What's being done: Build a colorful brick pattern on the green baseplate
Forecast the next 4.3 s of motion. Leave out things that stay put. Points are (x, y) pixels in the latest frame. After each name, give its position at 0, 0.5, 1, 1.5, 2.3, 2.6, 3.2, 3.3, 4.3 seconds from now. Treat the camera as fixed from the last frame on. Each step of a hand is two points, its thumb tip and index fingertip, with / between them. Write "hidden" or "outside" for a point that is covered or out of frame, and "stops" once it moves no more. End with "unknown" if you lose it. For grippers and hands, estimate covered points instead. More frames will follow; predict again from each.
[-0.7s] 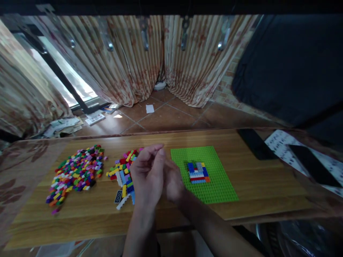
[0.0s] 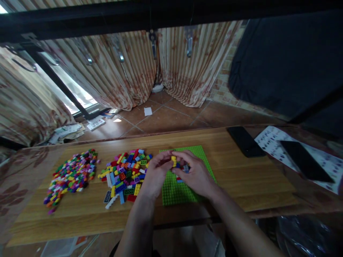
yellow brick: (174, 161) (184, 161) (182, 167) stops
right hand: (175, 168)/(170, 155) (184, 167)/(181, 158) (183, 172)/(180, 165) (184, 171)/(179, 164) (185, 171)/(180, 166) (185, 171)/(180, 166) (186, 170)/(180, 165) (186, 171)/(180, 166) (184, 167)/(181, 168)

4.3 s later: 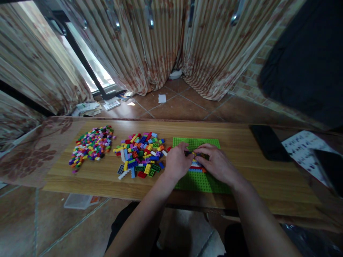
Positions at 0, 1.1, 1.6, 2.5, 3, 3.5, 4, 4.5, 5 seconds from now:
dark green brick: hidden hidden hidden (154, 163) (214, 140) (216, 151) (203, 156) stops
left hand: (191, 154)/(188, 146) (184, 141)/(188, 138) (192, 155)/(197, 149) (254, 218)/(257, 223) (192, 153)/(196, 150) (191, 146)/(191, 144) (187, 152)/(189, 148) (188, 155)/(190, 150) (188, 155)/(190, 150)
right hand: (196, 156)/(192, 156) (214, 140)/(209, 138) (182, 163)/(179, 167) (158, 167)/(151, 159) (214, 143)/(213, 132) (212, 156)/(210, 146) (203, 160)/(200, 149) stops

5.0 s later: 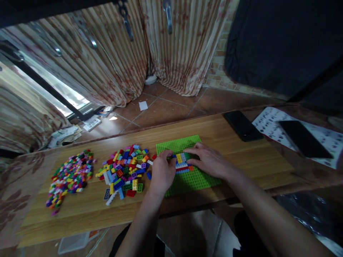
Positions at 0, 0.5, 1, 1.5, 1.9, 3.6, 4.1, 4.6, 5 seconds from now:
long yellow brick: (135, 184) (135, 184) (135, 184) (135, 184) (135, 184) (135, 184) (148, 174) (162, 164) (173, 156)
left hand: (173, 159)/(174, 153) (173, 159)/(174, 153) (164, 154)/(168, 150) (163, 152)/(166, 148) (174, 156)/(180, 150) (143, 155)/(149, 150) (153, 158)/(162, 153) (148, 155)/(154, 150) (157, 154)/(162, 150)
right hand: (188, 161)/(183, 152) (188, 162)/(183, 151) (198, 145)/(193, 144) (181, 161)/(178, 164) (173, 173)/(169, 174) unknown

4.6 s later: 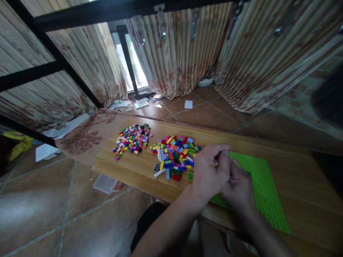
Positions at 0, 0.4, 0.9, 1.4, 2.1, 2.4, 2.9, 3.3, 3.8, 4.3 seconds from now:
long yellow brick: (223, 167) (238, 165) (259, 174) (254, 182) (244, 181) stops
left hand: (226, 153)/(235, 150) (227, 155)/(233, 154) (229, 164)/(233, 162) (229, 163)/(232, 161) (236, 175)/(237, 163) (239, 174)/(240, 166) (240, 175)/(240, 167) (240, 174)/(240, 167) (240, 175)/(240, 167) (228, 157)/(233, 157)

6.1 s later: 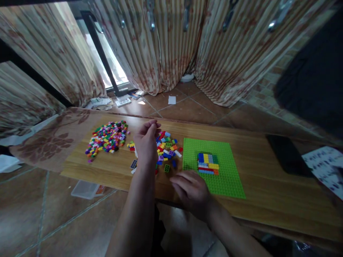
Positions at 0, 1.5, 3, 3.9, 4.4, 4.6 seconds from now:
dark blue brick: hidden (145, 162) (217, 171) (215, 170) stops
left hand: (157, 125)/(157, 122) (127, 126)/(126, 123) (203, 165)/(205, 151) stops
right hand: (175, 182)/(170, 182) (148, 165)/(145, 161) (221, 173)/(220, 168) (220, 172)/(220, 170) stops

